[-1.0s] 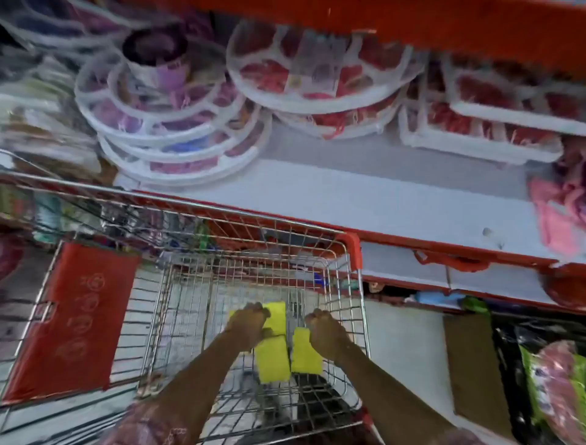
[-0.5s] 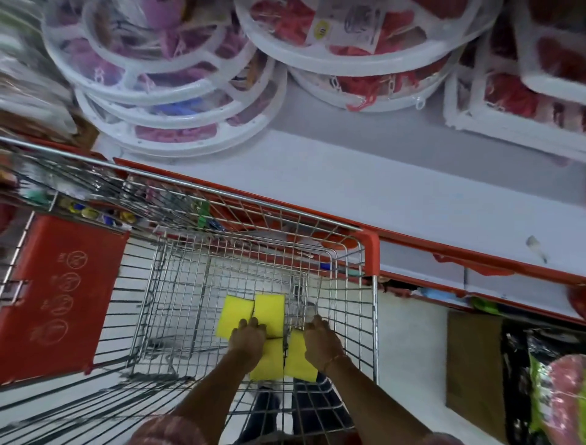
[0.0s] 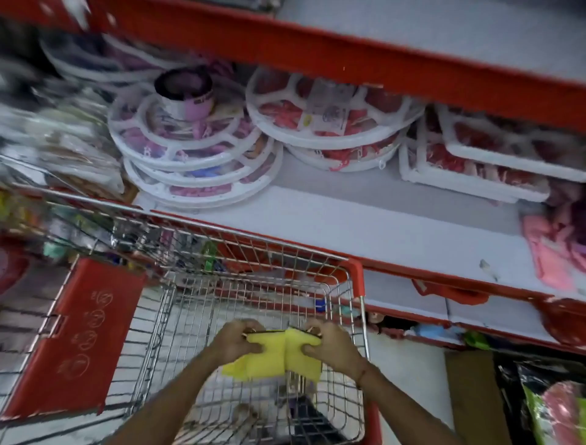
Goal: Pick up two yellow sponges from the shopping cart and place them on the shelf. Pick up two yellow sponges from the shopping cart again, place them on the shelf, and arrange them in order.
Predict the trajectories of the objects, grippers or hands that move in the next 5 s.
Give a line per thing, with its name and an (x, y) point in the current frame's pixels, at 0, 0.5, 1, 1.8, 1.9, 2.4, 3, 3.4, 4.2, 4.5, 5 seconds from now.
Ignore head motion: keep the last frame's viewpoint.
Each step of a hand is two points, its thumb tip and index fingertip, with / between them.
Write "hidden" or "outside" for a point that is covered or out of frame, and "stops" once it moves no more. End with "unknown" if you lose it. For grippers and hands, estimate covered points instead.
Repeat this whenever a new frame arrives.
yellow sponge: (266, 354) (287, 195) outside (360, 18) stops
yellow sponge: (303, 353) (357, 207) outside (431, 34) stops
yellow sponge: (234, 369) (234, 369) (234, 369) (234, 369) (234, 369) (234, 369) (240, 351) (246, 353) (261, 318) (291, 270) (441, 107)
yellow sponge: (272, 346) (272, 346) (272, 346) (272, 346) (272, 346) (272, 346) (272, 346) (273, 348) (295, 320) (339, 275) outside
left hand: (264, 352)/(266, 334) (285, 168)/(284, 163) outside outside outside (271, 222)/(280, 226) (234, 347)/(240, 344) (247, 357)/(234, 357) (256, 328)/(251, 321) (283, 280)/(280, 269) (422, 113)/(403, 115)
right hand: (301, 348)/(303, 330) (367, 174)/(367, 163) outside outside outside (318, 237)/(309, 233) (288, 348)/(282, 355) (274, 358)/(289, 348) (301, 329)/(305, 325) (350, 284)/(345, 277) (557, 121)/(526, 126)

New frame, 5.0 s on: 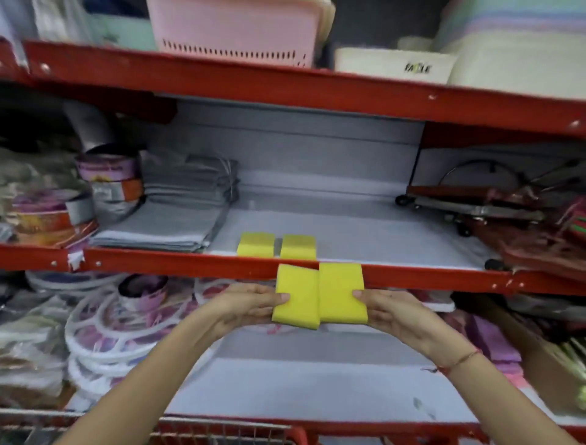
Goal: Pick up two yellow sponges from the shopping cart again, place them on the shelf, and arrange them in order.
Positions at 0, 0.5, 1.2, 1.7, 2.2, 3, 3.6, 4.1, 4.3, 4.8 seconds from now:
yellow sponge: (256, 245) (256, 245) (258, 245) (270, 247) (271, 248) (272, 247) hidden hidden hidden (263, 243)
yellow sponge: (298, 295) (346, 233) hidden hidden hidden (333, 254) (337, 249) stops
yellow sponge: (342, 293) (385, 234) (389, 243) (389, 243) (389, 243) (389, 243) (389, 243) (389, 243) (389, 243) (384, 249)
left hand: (287, 301)/(285, 299) (344, 233)/(324, 229) (265, 241)/(262, 231) (275, 253)/(275, 244) (274, 255)/(276, 245) (280, 250)/(279, 238) (296, 255)/(291, 243) (295, 255)/(290, 245) (294, 256)/(291, 245) (321, 249)/(318, 236)
right hand: (355, 296)/(347, 298) (389, 238)/(391, 241) (297, 240)/(300, 233) (298, 253)/(299, 245) (299, 255)/(301, 245) (313, 240)/(313, 232) (337, 256)/(337, 247) (336, 258)/(337, 248) (336, 256)/(335, 247) (383, 254)/(383, 249)

